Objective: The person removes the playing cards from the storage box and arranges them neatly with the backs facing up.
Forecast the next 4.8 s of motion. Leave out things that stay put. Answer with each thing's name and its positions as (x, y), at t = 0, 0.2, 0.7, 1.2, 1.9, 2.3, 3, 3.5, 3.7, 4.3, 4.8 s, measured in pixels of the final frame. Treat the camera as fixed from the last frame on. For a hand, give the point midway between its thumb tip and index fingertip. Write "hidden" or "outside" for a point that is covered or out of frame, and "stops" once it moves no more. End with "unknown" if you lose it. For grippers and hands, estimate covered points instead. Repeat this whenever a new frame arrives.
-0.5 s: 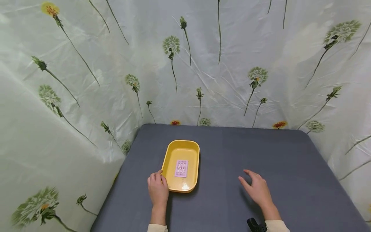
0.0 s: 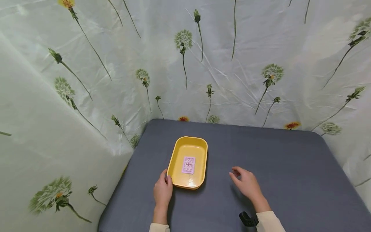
pink-backed playing card: (188, 165) (188, 165) (188, 165) (188, 165) (186, 165) (186, 165) (188, 160) (199, 150) (205, 149) (212, 153) (214, 160)
right hand: (230, 173) (220, 168) (192, 159) (185, 166) (184, 165) (184, 165) (185, 163) (197, 153) (203, 151) (211, 155) (212, 161)

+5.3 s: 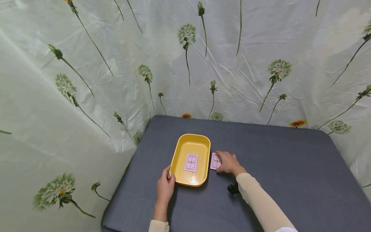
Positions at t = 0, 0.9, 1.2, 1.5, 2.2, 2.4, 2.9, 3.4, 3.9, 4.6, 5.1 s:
right hand: (214, 162) (214, 162) (213, 159) (207, 150) (189, 159) (188, 161) (188, 162) (187, 164) (187, 164) (185, 163) (186, 160)

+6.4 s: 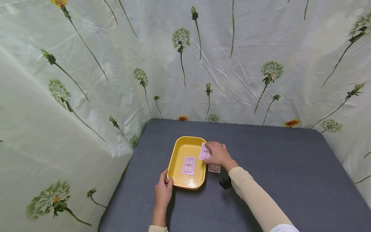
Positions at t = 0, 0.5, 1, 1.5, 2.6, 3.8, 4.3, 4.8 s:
pink-backed playing card: (206, 152) (216, 155) (223, 160) (226, 163) stops
right hand: (202, 153) (213, 156) (220, 161) (224, 164) (225, 166) (218, 157) (204, 151) (191, 156)

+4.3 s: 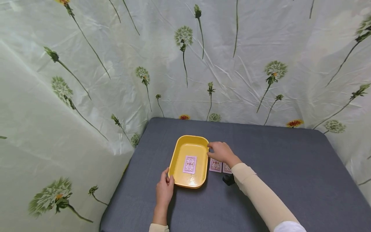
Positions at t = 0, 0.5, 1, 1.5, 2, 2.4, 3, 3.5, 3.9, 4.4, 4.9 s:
pink-backed playing card: (190, 164) (190, 164) (190, 164) (190, 164) (187, 165) (187, 165) (187, 165) (186, 165) (188, 163) (190, 160) (197, 155)
right hand: (206, 151) (192, 155) (188, 160) (186, 163) (187, 164) (186, 166) (187, 167) (186, 167) (187, 166) (187, 161) (194, 155)

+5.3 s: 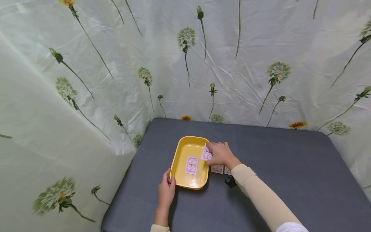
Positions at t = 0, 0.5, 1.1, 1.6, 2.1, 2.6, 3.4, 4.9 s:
pink-backed playing card: (207, 153) (216, 155) (230, 160) (238, 164) (245, 167) stops
right hand: (204, 153) (213, 156) (227, 161) (237, 164) (244, 168) (244, 168) (235, 160) (189, 163)

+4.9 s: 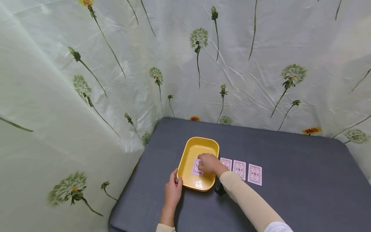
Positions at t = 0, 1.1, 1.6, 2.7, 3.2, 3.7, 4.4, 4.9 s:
pink-backed playing card: (198, 167) (196, 168) (195, 168) (201, 165) (203, 162) (212, 157) (229, 158) (242, 162)
right hand: (197, 164) (193, 165) (192, 167) (196, 164) (199, 160) (209, 155) (225, 157) (239, 161)

